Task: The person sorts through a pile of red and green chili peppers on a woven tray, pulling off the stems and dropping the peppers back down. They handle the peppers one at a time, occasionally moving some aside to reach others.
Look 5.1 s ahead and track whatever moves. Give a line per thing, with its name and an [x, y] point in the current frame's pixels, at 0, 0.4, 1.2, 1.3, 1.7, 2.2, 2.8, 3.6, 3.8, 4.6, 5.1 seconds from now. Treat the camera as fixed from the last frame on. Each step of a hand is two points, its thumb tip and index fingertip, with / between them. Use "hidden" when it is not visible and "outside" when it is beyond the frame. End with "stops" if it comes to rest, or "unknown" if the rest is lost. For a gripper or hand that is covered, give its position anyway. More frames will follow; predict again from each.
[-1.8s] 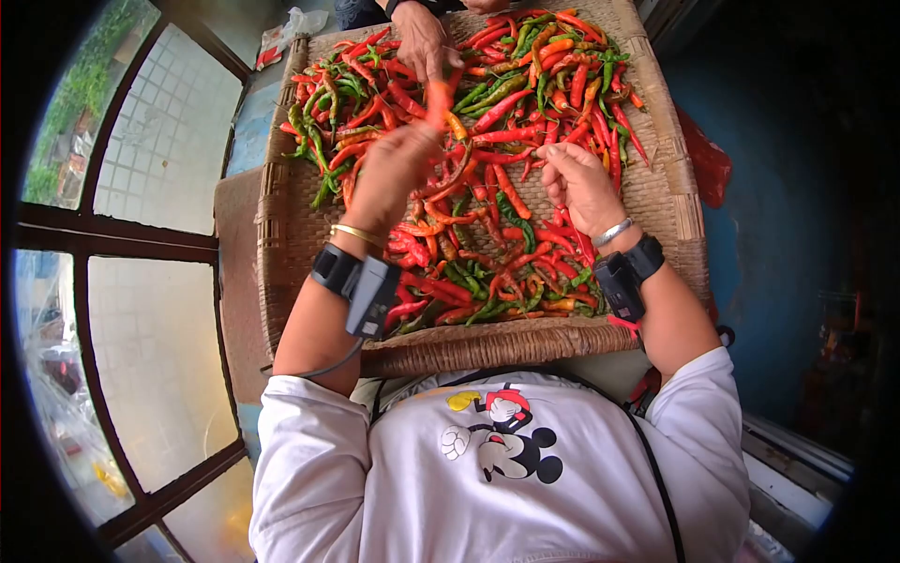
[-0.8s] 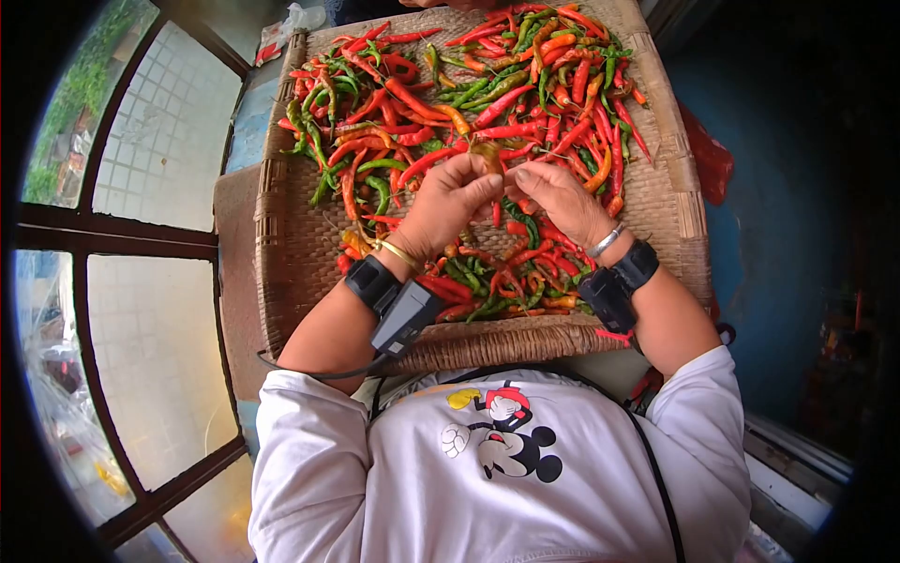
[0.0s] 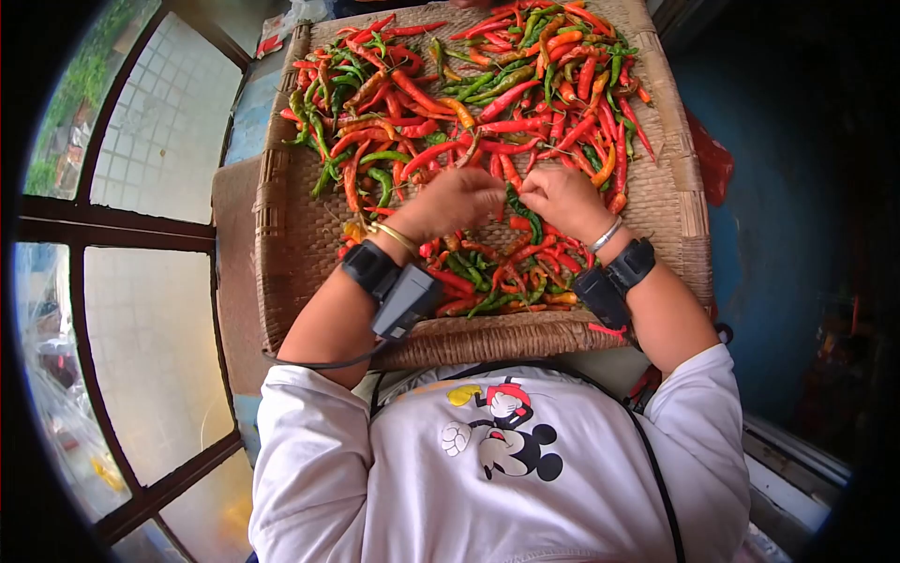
dark green chili: [525, 214] [519, 210] [507, 200] [507, 199] [512, 201] [511, 180] [505, 203] [497, 236] [497, 236] [454, 131] hidden
tapered red chili: hidden hidden hidden hidden [478, 158] [496, 223] [490, 229] [360, 64] stops
left hand: [497, 190]/[499, 189] [481, 199]/[488, 183] [471, 191]/[483, 177] [470, 191]/[481, 179] [486, 152]/[482, 146] [502, 180]/[505, 183] [508, 196]/[505, 196] [479, 204]/[475, 195] [485, 214]/[480, 203] [455, 132]/[460, 150] [492, 213]/[482, 195]
right hand: [523, 197]/[534, 194] [523, 212]/[535, 198] [518, 219]/[526, 205] [520, 217]/[526, 202] [529, 210]/[528, 199] [521, 200]/[528, 199] [511, 184]/[508, 197] [505, 197]/[513, 207] [506, 193]/[518, 212] [533, 162]/[527, 179] [524, 191]/[530, 184]

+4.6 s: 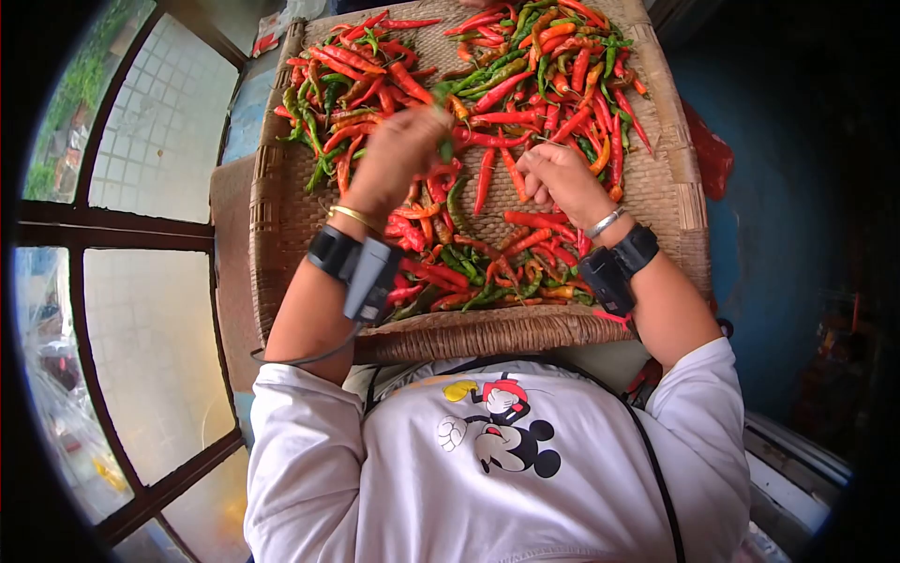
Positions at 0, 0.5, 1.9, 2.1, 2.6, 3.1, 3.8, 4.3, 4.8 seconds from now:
slender orange-red chili: [515, 175] [515, 175] [507, 196] [482, 199] [490, 216] [513, 189] [480, 176] [408, 92] [431, 102]
long red chili: [495, 141] [495, 141] [495, 141] [495, 141] [495, 141] [495, 141] [495, 141] [497, 121] [487, 148]
left hand: [446, 125]/[451, 143] [486, 206]/[476, 188] [504, 208]/[503, 212] [486, 207]/[482, 212] [489, 203]/[481, 206] [406, 112]/[394, 95] [475, 195]/[467, 202] [430, 125]/[439, 134] [463, 158]/[454, 115]
right hand: [526, 154]/[521, 171] [518, 184]/[524, 177] [513, 160]/[518, 178] [489, 177]/[497, 185] [503, 166]/[504, 187] [538, 143]/[536, 164] [529, 143]/[521, 147] [526, 129]/[529, 125] [520, 126]/[529, 143]

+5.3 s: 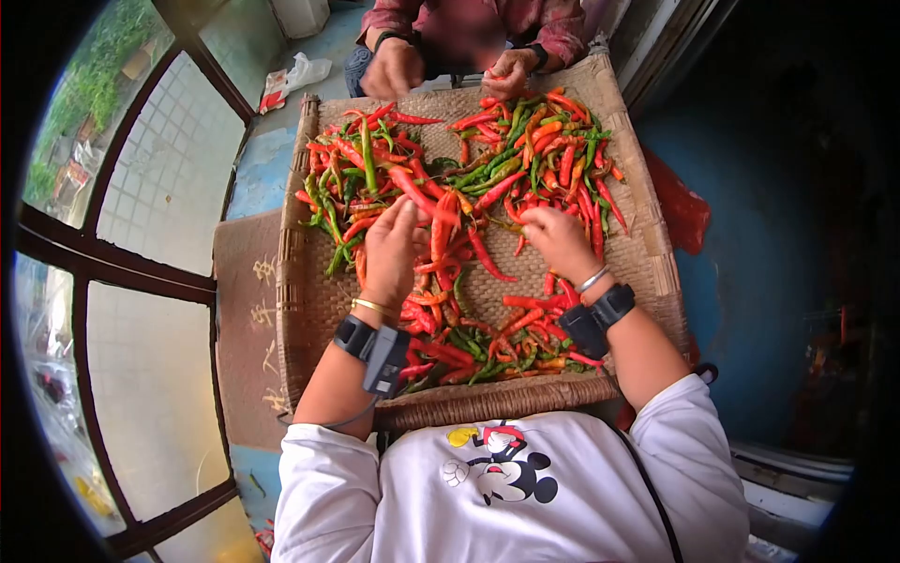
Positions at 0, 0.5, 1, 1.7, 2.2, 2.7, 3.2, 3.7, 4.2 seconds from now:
small red chili: hidden hidden hidden [494, 252] [507, 272] [399, 177] [399, 177] hidden hidden
curved glossy red chili: [484, 255] [484, 255] [484, 255] [484, 255] [484, 255] [476, 258] [486, 249] [511, 267] [469, 232]
left hand: [419, 207]/[430, 205] [487, 266]/[487, 259] [482, 258]/[489, 273] [364, 190]/[406, 181] [497, 300]/[489, 291] [401, 203]/[400, 189] [450, 229]/[451, 198] [495, 268]/[498, 247] [488, 236]/[493, 239]
right hand: [523, 227]/[524, 213] [509, 248]/[521, 241] [492, 275]/[490, 258] [528, 225]/[518, 223] [531, 222]/[521, 215] [493, 277]/[485, 262] [506, 267]/[501, 264] [516, 251]/[509, 248] [562, 135]/[572, 119]

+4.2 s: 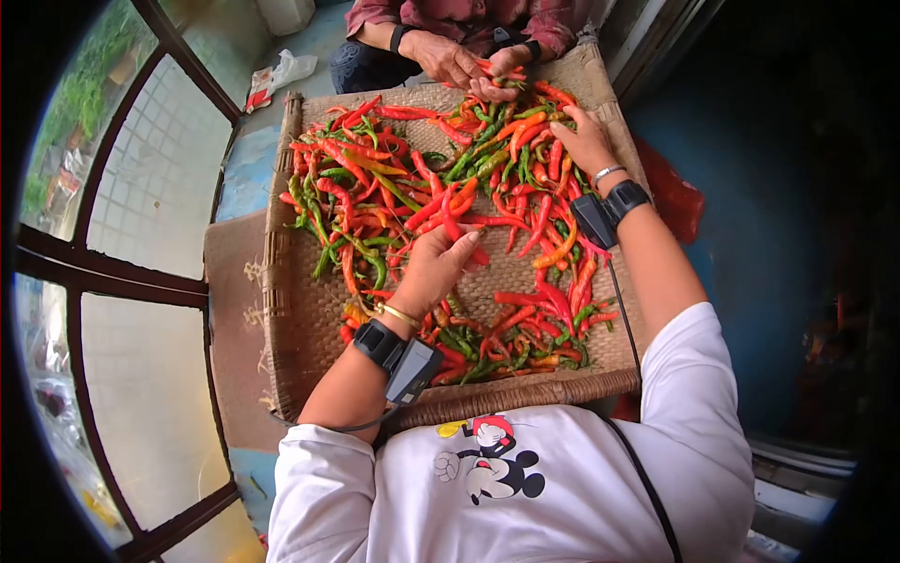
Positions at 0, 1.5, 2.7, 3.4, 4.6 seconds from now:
curved glossy red chili: [456, 231] [457, 239] [440, 176] hidden hidden
thick red chili: hidden hidden [510, 277] [378, 175] [392, 174]
left hand: [475, 234]/[480, 237] [469, 258]/[467, 264] [492, 270]/[491, 264] [428, 216]/[435, 211] [472, 275]/[481, 259]
right hand: [551, 128]/[562, 111] [504, 215]/[511, 191] [518, 231]/[500, 254] [497, 260]/[498, 238] [500, 275]/[481, 259]

